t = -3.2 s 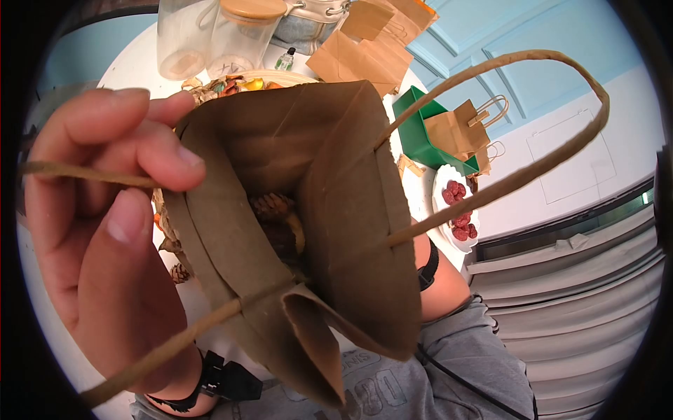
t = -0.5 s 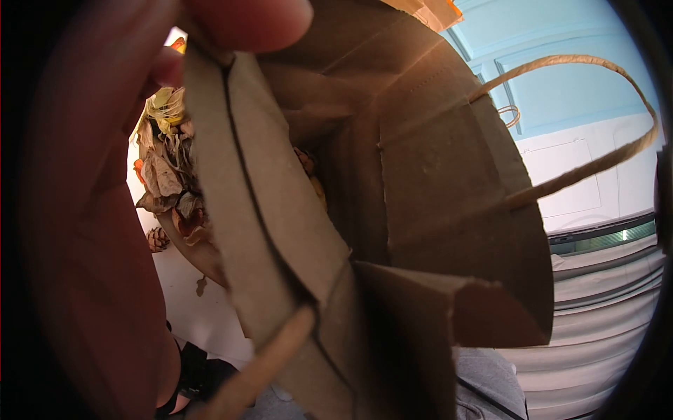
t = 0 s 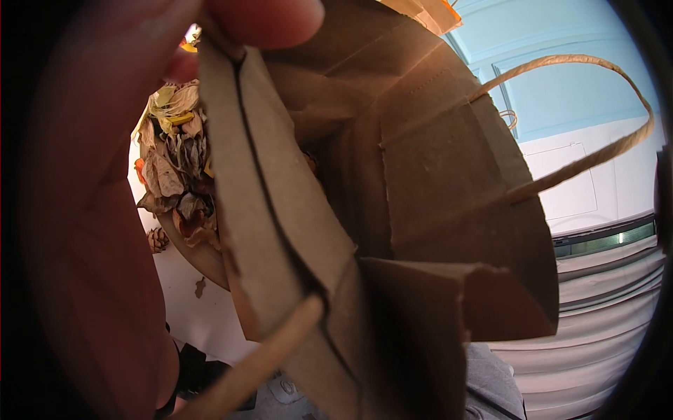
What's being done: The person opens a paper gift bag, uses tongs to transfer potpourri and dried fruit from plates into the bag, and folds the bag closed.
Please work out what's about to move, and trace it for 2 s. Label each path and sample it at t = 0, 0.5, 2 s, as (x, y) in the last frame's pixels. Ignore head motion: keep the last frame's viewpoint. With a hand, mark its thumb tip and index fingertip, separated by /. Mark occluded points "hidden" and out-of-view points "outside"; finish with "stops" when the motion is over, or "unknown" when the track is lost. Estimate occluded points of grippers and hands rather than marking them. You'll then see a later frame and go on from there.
small brown paper gift bag: hidden (363, 190) (376, 185)
right hand: (319, 182)/(317, 159) (319, 178)/(318, 151) (316, 175)/(321, 139)

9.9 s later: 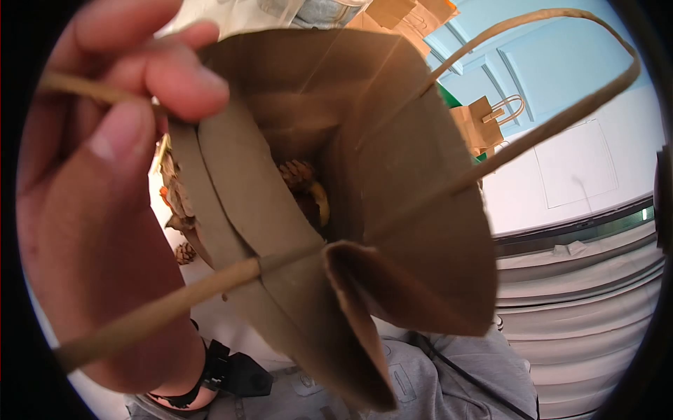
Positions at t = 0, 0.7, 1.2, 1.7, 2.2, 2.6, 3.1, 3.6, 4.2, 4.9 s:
small brown paper gift bag: (328, 194) (359, 167) (352, 164) (354, 178) (363, 216) (493, 195) (473, 225) (484, 232) hidden (192, 322)
metal tongs: hidden hidden (359, 168) (415, 138) (476, 127) (504, 129) (537, 142) (481, 194) (427, 141) (376, 155)
clump of dried potpourri: hidden hidden hidden (338, 61) (386, 38) (435, 38) (485, 56) hidden hidden hidden
left hand: (94, 141)/(124, 47) (139, 142)/(173, 19) (148, 144)/(159, 29) (152, 147)/(161, 31) (146, 155)/(150, 48) unknown
right hand: (320, 178)/(323, 145) (330, 180)/(330, 170) (351, 176)/(353, 170) (418, 163)/(422, 150) (489, 192)/(500, 164) (516, 206)/(528, 172) (539, 218)/(552, 183) (498, 271)/(532, 211) (452, 189)/(459, 163) (390, 183)/(404, 169)

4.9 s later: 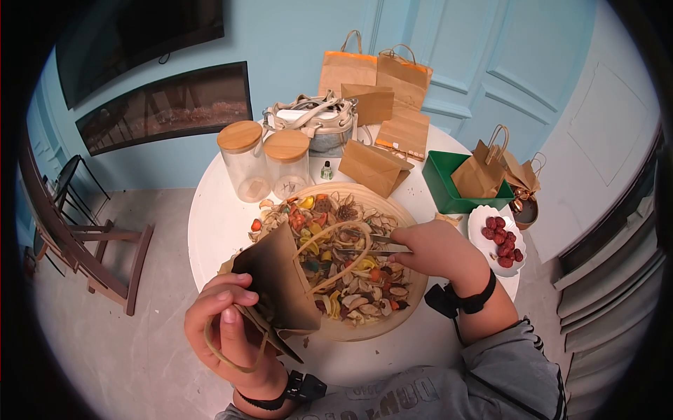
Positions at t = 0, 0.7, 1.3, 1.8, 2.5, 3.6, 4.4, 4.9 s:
small brown paper gift bag: (271, 291) (270, 289) (262, 290) (261, 288) (284, 287) (284, 292) (276, 287) (277, 286)
metal tongs: (381, 245) (378, 235) (416, 215) (353, 263) (512, 231) (503, 228) (306, 285) (487, 200)
clump of potpourri with yellow petal: hidden (335, 232) (370, 188) hidden hidden hidden hidden hidden
left hand: (227, 311)/(221, 294) (227, 312)/(223, 297) (246, 308)/(248, 301) (231, 312)/(229, 296) (230, 308)/(228, 289) (239, 311)/(238, 292) (230, 307)/(228, 288) (228, 303)/(228, 288)
right hand: (394, 259)/(405, 246) (399, 249)/(408, 238) (445, 249)/(454, 221) (400, 291)/(401, 253) (518, 253)/(526, 242) (512, 252)/(517, 249) (359, 313)/(358, 278) (491, 241)/(502, 225)

